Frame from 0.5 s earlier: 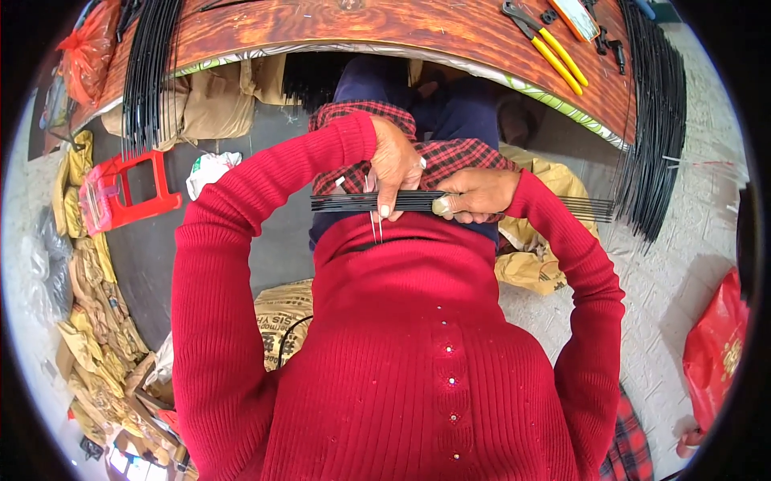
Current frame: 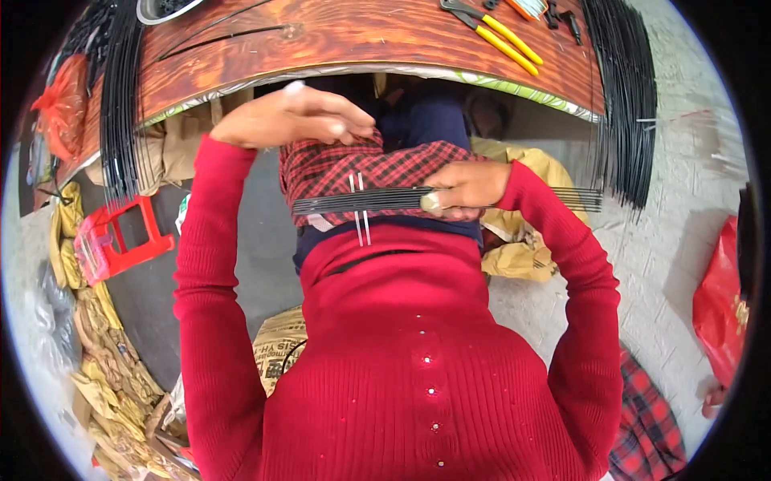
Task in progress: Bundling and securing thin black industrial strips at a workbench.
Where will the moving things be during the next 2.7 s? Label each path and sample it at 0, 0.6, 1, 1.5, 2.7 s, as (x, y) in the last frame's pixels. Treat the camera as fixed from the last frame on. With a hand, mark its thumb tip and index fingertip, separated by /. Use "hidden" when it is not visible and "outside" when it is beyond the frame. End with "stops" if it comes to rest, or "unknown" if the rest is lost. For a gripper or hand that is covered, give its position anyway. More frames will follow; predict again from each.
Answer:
bundle of thin black strips: (448, 198) (517, 57) (561, 33) (556, 39) (425, 44)
red and black checked cloth: (379, 171) (396, 180) (416, 187) (420, 201) (397, 204)
left hand: (344, 139)/(366, 130) (424, 203)/(427, 173) (492, 234)/(502, 209) (419, 235)/(425, 201) (392, 213)/(387, 210)
right hand: (430, 205)/(445, 216) (516, 61)/(497, 89) (565, 13)/(539, 45) outside (424, 59)/(403, 73)

